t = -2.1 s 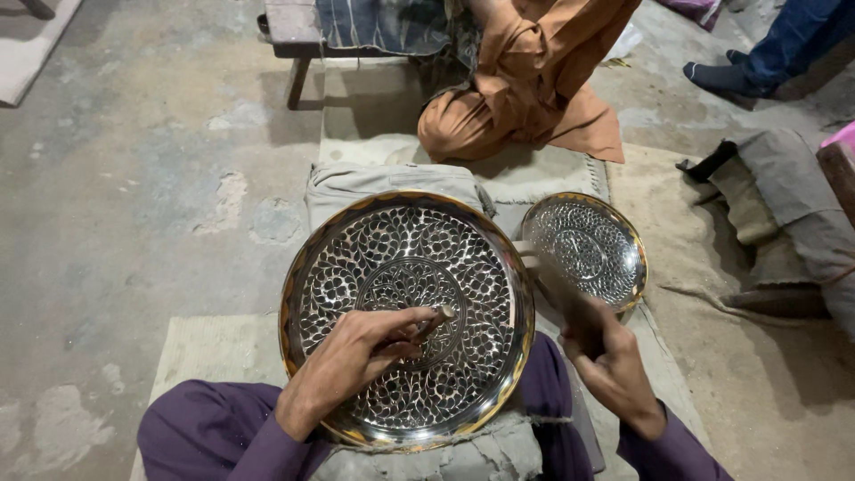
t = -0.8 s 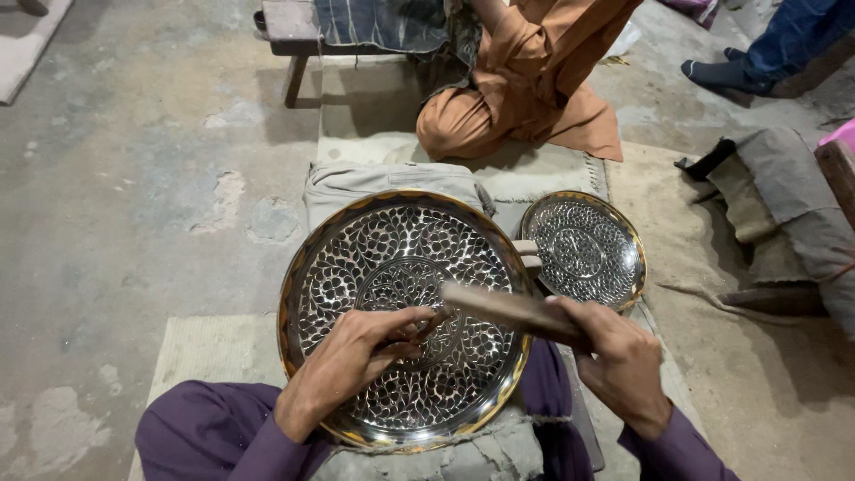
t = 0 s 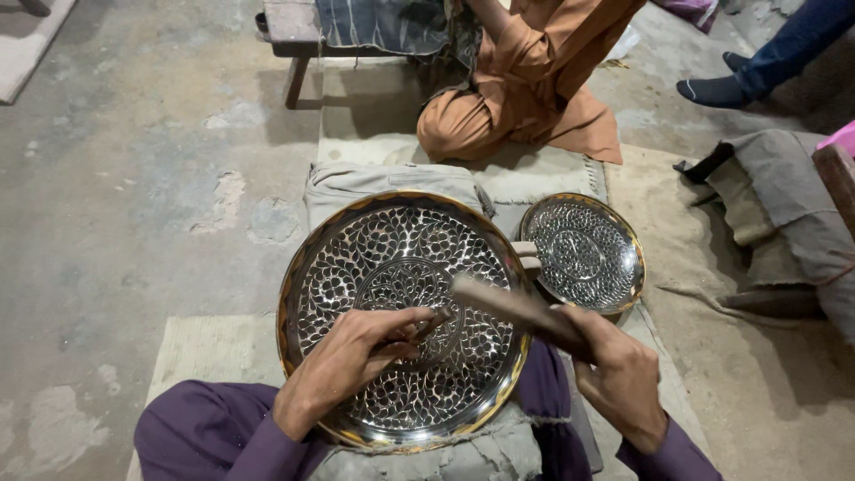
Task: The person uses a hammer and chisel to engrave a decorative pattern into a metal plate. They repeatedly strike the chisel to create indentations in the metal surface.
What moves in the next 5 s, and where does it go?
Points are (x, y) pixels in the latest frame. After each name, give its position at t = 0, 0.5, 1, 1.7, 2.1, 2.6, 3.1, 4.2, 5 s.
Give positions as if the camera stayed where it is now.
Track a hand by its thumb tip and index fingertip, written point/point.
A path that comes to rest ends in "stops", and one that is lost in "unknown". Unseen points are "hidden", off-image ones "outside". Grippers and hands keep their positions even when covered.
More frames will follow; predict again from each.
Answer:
wooden striking stick: (534, 318) (527, 325) (537, 316) (563, 302) (528, 325) (528, 325) (529, 326) (642, 367) (520, 304)
right hand: (576, 349)/(564, 306) (572, 349)/(560, 310) (571, 344)/(562, 307) (570, 349)/(570, 302) (570, 351)/(558, 312) (571, 349)/(563, 308) (572, 351)/(564, 316) (522, 429)/(530, 388) (560, 332)/(545, 276)

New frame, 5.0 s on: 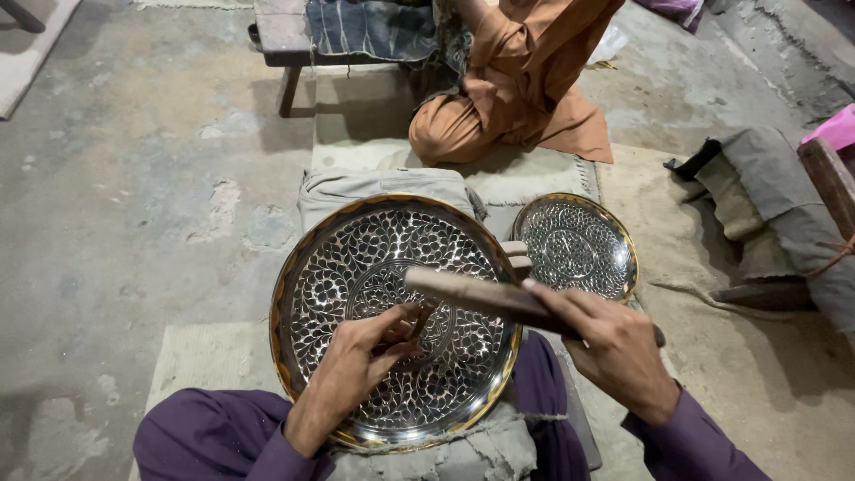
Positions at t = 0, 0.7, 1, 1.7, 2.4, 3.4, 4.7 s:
wooden striking stick: (514, 303) (544, 284) (530, 288) (525, 287) (544, 270) (555, 289) (534, 298)

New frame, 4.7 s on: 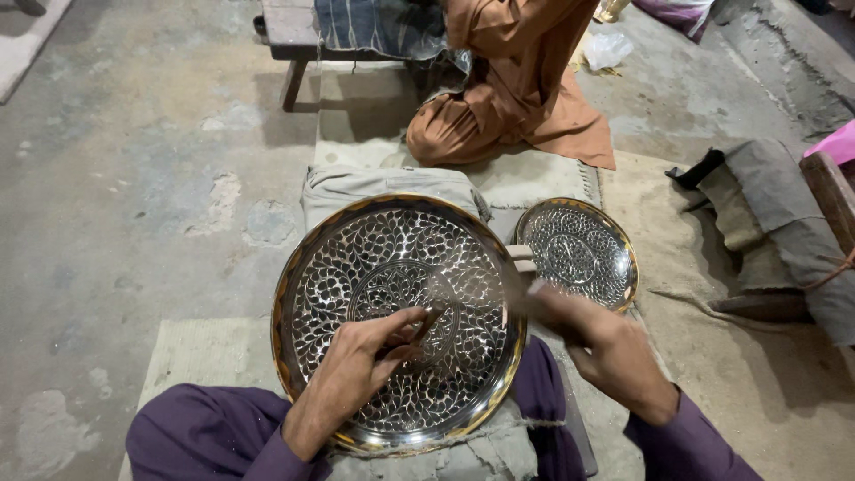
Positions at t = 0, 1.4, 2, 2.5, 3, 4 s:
wooden striking stick: (534, 302) (524, 319) (534, 312) (523, 320) (568, 292) (537, 307)
right hand: (563, 327)/(547, 283) (568, 330)/(548, 300) (579, 338)/(556, 294) (569, 332)/(551, 300) (571, 339)/(567, 284) (577, 329)/(562, 289)

